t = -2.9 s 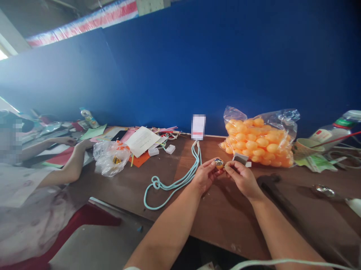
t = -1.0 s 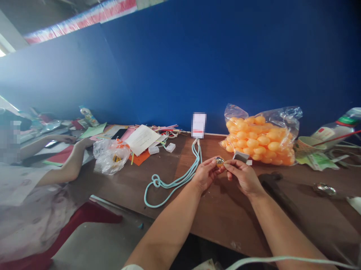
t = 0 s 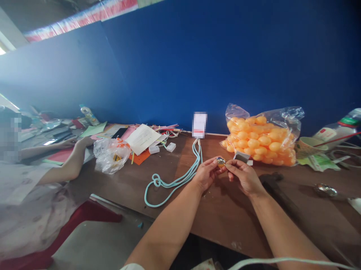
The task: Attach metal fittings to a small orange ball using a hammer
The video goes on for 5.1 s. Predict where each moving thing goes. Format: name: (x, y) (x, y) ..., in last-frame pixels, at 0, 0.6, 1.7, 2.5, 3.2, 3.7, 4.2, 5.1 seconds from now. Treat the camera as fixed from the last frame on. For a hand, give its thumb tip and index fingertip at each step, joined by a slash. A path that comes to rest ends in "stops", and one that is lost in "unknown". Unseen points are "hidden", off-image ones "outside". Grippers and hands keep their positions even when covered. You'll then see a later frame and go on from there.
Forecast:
right hand: (227, 165)/(227, 165) (226, 165)/(227, 165) (226, 165)/(230, 164) (229, 162)/(228, 163) (225, 164)/(227, 164) (225, 163)/(228, 164) (225, 164)/(228, 165) (281, 200)/(286, 207)

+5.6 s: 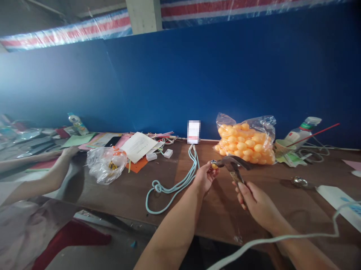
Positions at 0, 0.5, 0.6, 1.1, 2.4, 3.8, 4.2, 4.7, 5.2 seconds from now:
dark claw hammer: (237, 177) (235, 177) (234, 177) (236, 176) (238, 178) (275, 191) (273, 189) stops
right hand: (239, 183)/(235, 186) (237, 184)/(237, 191) (236, 184)/(237, 192) (237, 184)/(238, 192) (239, 185)/(240, 193) (277, 190)/(278, 186) (235, 162)/(235, 165) (232, 162)/(232, 162) (231, 161)/(231, 164)

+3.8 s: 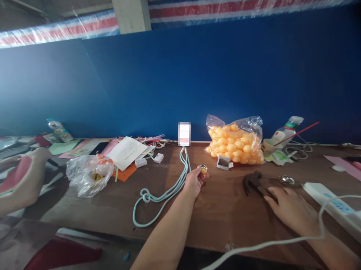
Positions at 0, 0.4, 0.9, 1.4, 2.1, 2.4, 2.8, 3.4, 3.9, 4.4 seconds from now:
right hand: (266, 190)/(266, 186) (225, 164)/(225, 167) (223, 163)/(223, 163) (221, 163)/(222, 165) (214, 166)/(216, 166) (212, 167)/(214, 168) stops

